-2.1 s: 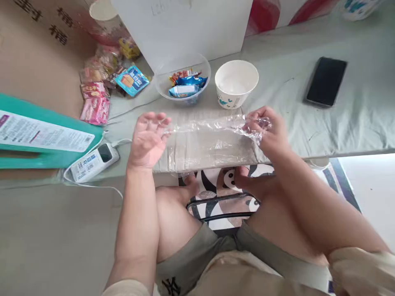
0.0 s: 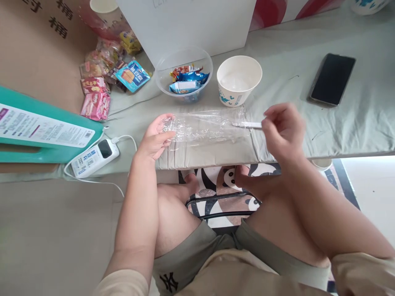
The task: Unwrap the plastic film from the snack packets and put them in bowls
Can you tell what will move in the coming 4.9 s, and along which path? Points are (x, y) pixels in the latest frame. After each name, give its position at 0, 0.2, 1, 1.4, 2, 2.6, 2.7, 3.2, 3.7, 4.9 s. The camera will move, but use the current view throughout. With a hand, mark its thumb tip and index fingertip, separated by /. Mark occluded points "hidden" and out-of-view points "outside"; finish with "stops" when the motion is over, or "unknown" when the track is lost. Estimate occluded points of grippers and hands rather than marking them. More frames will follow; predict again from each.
clear plastic film: (207, 127) (204, 127) (203, 124) (203, 126) (207, 123) (206, 126) (207, 128) (210, 134) (211, 165) (212, 130)
left hand: (177, 136)/(175, 118) (177, 136)/(175, 118) (177, 135)/(174, 116) (174, 133)/(172, 116) (176, 134)/(174, 115) (177, 135)/(174, 114) (177, 135)/(174, 114) (174, 131)/(171, 112) (172, 156)/(186, 130) (197, 120)/(195, 123)
right hand: (259, 122)/(258, 118) (245, 140)/(234, 127) (243, 125)/(236, 111) (248, 124)/(246, 126) (245, 116)/(249, 117) (240, 130)/(243, 112) (240, 130)/(240, 115) (246, 136)/(246, 122) (224, 137)/(226, 123) (221, 131)/(223, 132)

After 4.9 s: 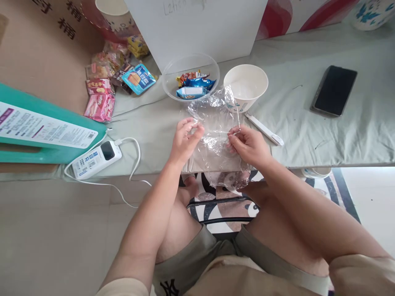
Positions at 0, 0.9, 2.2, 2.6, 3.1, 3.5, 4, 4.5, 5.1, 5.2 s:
clear plastic film: (217, 136) (219, 133) (220, 154) (216, 152) (221, 140) (221, 145) (225, 135) (230, 137) (276, 89) (260, 72)
left hand: (204, 126)/(200, 128) (201, 129)/(195, 119) (202, 144)/(204, 146) (180, 123)/(203, 141) (215, 139)/(211, 136) (209, 140)/(208, 134) (206, 140)/(203, 132) (231, 141)/(229, 134) (206, 127)/(204, 127) (203, 126)/(202, 127)
right hand: (227, 137)/(229, 138) (233, 132)/(237, 136) (242, 137)/(239, 143) (230, 146)/(232, 132) (242, 134)/(244, 121) (230, 139)/(235, 136) (237, 136)/(242, 121) (233, 135)/(237, 139) (266, 108)/(279, 105) (266, 96)/(275, 87)

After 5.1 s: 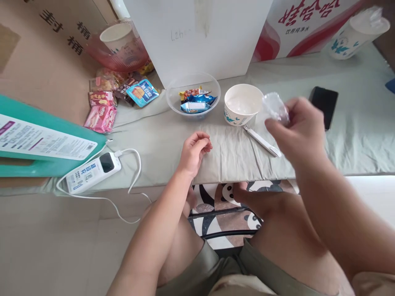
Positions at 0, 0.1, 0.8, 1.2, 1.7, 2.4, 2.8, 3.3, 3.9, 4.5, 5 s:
clear plastic film: (275, 109) (261, 93) hidden hidden hidden (242, 106) stops
white utility knife: (263, 141) (263, 141) (263, 141) (263, 141) (263, 141) (263, 138) (242, 147) (234, 152) (259, 146) (262, 136) (262, 136)
blue and yellow snack packet bundle: (143, 92) (143, 92) (143, 92) (139, 96) (215, 141) (220, 144) (213, 145) (217, 148) (216, 149) (217, 148) (217, 145)
clear plastic film: hidden hidden hidden hidden (219, 138) (223, 144) (215, 147) (218, 150) (225, 150) (221, 149) (221, 143)
left hand: (209, 140)/(207, 140) (207, 139)/(205, 139) (176, 130)/(180, 135) (173, 131)/(175, 137) (191, 138)/(207, 136) (220, 157)/(208, 125) (213, 145)/(205, 135) (217, 148)/(211, 138) (213, 145)/(209, 138) (204, 140)/(204, 142) (174, 140)/(175, 134)
right hand: (265, 123)/(278, 121) (265, 113)/(273, 106) (157, 81)/(150, 75) (143, 102)/(128, 85) (204, 165)/(205, 141) (263, 144)/(260, 142) (249, 151)/(238, 150) (241, 153)/(229, 153) (263, 147)/(256, 146) (239, 156)/(223, 145) (263, 138)/(258, 144)

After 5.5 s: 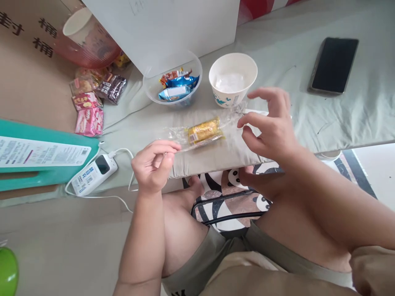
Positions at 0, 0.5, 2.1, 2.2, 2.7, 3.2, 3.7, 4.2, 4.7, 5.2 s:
blue and yellow snack packet bundle: (204, 132) (215, 137) (193, 32) (164, 37) (164, 67) (168, 63) stops
clear plastic film: (209, 132) (223, 154) (202, 145) (201, 149) (195, 154) (185, 161) (197, 175) (226, 142) (214, 144) (214, 138)
left hand: (174, 152)/(179, 154) (210, 159)/(206, 135) (174, 131)/(174, 135) (173, 132)/(174, 137) (173, 138)/(174, 140) (169, 141)/(170, 149) (177, 151)/(179, 162) (189, 124)/(186, 124) (161, 120)/(164, 123) (178, 132)/(174, 132)
right hand: (242, 128)/(235, 129) (232, 143)/(239, 146) (188, 60)/(189, 38) (171, 55)/(164, 33) (167, 72)/(158, 55) unknown

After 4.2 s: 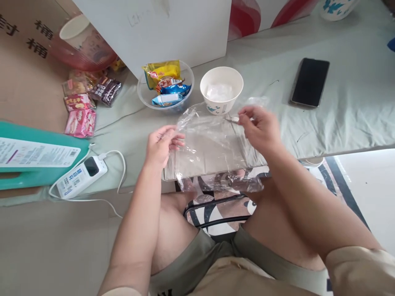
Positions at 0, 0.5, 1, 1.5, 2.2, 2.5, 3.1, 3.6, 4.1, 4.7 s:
clear plastic film: (215, 148) (202, 150) (200, 145) (194, 144) (188, 144) (184, 150) (189, 176) (199, 156) (198, 151) (197, 161)
left hand: (179, 130)/(177, 131) (152, 126)/(156, 129) (169, 138)/(165, 137) (164, 143)/(162, 145) (149, 129)/(161, 137) (132, 123)/(152, 139) (162, 162)/(165, 142) (158, 142)/(160, 129) (191, 142)/(191, 139) (177, 149)/(186, 152)
right hand: (235, 116)/(236, 117) (230, 129)/(230, 135) (231, 125)/(237, 125) (232, 133)/(234, 137) (225, 140)/(218, 141) (227, 161)/(225, 169) (222, 142)/(219, 130) (207, 156)/(211, 160) (209, 143)/(207, 139) (212, 149)/(213, 150)

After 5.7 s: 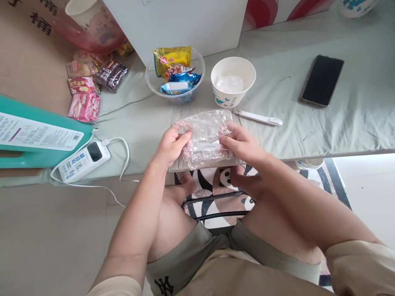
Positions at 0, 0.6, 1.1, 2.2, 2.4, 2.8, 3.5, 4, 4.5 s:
white utility knife: (259, 118) (259, 118) (259, 118) (259, 118) (259, 118) (259, 118) (259, 118) (259, 118) (251, 117)
clear plastic film: (205, 140) (207, 134) (215, 136) (228, 93) (231, 84) stops
brown snack packet in film: (112, 75) (112, 75) (112, 75) (112, 75) (112, 75) (112, 75) (135, 71) (201, 126) (198, 120)
left hand: (194, 134)/(191, 130) (192, 138)/(183, 131) (210, 138)/(209, 139) (174, 120)/(181, 130) (171, 117)/(170, 126) (155, 116)/(148, 125) (134, 110)/(144, 119) (206, 122)/(205, 120) (201, 120)/(189, 102)
right hand: (215, 140)/(218, 136) (216, 138)/(221, 128) (213, 138)/(221, 132) unknown

